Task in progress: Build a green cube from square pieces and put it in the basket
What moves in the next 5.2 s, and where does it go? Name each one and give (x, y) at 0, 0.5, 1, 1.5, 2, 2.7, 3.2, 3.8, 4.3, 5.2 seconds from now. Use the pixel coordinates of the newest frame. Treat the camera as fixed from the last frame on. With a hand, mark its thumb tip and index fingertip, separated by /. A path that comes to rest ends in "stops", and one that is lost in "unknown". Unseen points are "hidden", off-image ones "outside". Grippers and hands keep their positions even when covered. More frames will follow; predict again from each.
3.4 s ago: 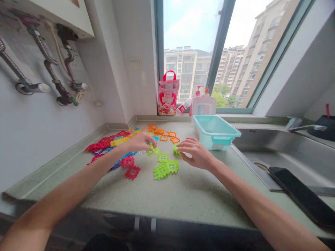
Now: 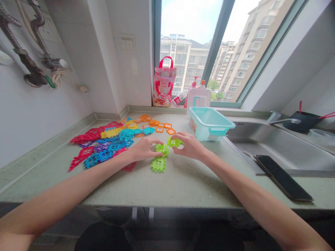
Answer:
green square piece: (159, 165) (159, 165) (159, 165) (159, 165) (159, 165) (150, 171) (163, 147) hidden hidden hidden
left hand: (163, 154)/(165, 146) (161, 153)/(167, 146) (165, 155)/(167, 141) (161, 155)/(165, 136) (162, 157)/(166, 135) (161, 156)/(164, 134) stops
right hand: (174, 147)/(171, 141) (170, 148)/(167, 143) (168, 149)/(165, 143) (168, 152)/(161, 147) (165, 152)/(159, 146) (157, 174)/(149, 167) (160, 156)/(157, 150) (175, 147)/(170, 140) (163, 146)/(160, 143) (169, 141)/(168, 136)

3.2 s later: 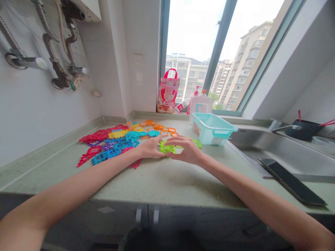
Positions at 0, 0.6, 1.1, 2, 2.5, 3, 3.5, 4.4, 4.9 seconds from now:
green square piece: (197, 144) (197, 144) (197, 144) (197, 144) (197, 144) (197, 144) (197, 144) (185, 142) (197, 143)
right hand: (166, 155)/(163, 149) (179, 149)/(175, 142) (169, 145)/(166, 142) (175, 141)/(174, 137) (187, 144)/(183, 135) (186, 146)/(181, 140) (167, 146)/(161, 140) (184, 143)/(181, 142) (198, 147)/(193, 145)

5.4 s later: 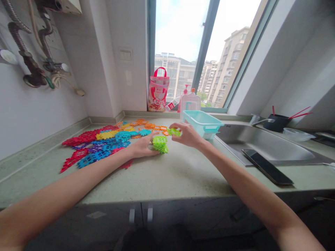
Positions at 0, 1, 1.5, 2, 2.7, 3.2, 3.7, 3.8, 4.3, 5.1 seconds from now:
stack of green square pieces: (160, 144) (161, 143) (161, 141) (163, 136) (193, 110) (207, 113) hidden hidden hidden hidden
left hand: (160, 153)/(164, 134) (160, 153)/(161, 130) (160, 152)/(160, 129) (164, 149)/(158, 123) (154, 144)/(150, 125) (153, 145)/(151, 126) (153, 149)/(155, 137) (149, 145)/(150, 140) (105, 134)/(92, 135) (135, 128)/(133, 126)
right hand: (172, 136)/(169, 130) (166, 155)/(162, 134) (164, 152)/(160, 135) (165, 146)/(162, 132) (192, 119)/(194, 107) (205, 122)/(210, 110) (200, 118)/(199, 114) (189, 126)/(187, 126) (170, 146)/(177, 149) (170, 146)/(175, 149)

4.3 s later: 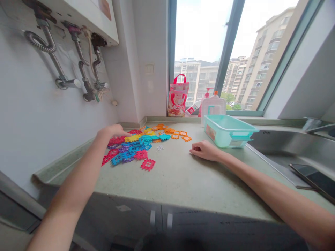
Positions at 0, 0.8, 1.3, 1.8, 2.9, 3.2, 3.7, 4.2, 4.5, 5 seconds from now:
red square pieces: (148, 165) (148, 165) (148, 165) (148, 165) (143, 163) (145, 163) (132, 180) (99, 159) (89, 159) (89, 159)
orange square frame piece: (186, 139) (186, 139) (186, 139) (186, 139) (186, 139) (186, 139) (186, 139) (184, 135) (182, 133) (185, 147)
orange square frame piece: (183, 133) (183, 133) (183, 133) (183, 133) (183, 133) (183, 133) (183, 133) (178, 134) (176, 135) (185, 141)
left hand: (131, 137)/(121, 137) (155, 132)/(154, 130) (150, 129)/(153, 127) (135, 132)/(137, 127) (132, 131)/(132, 131) (148, 132)/(149, 135) (131, 200)/(144, 180) (95, 163)/(103, 152) (146, 132)/(148, 131) (172, 140)/(167, 130)
right hand: (190, 151)/(198, 154) (190, 151)/(196, 154) (191, 152)/(197, 154) (186, 156)/(185, 155) (141, 171)/(141, 163) (155, 134)/(151, 140) (158, 135)/(155, 137) (172, 133)/(169, 129) (180, 135)/(178, 132) (189, 147)/(185, 142)

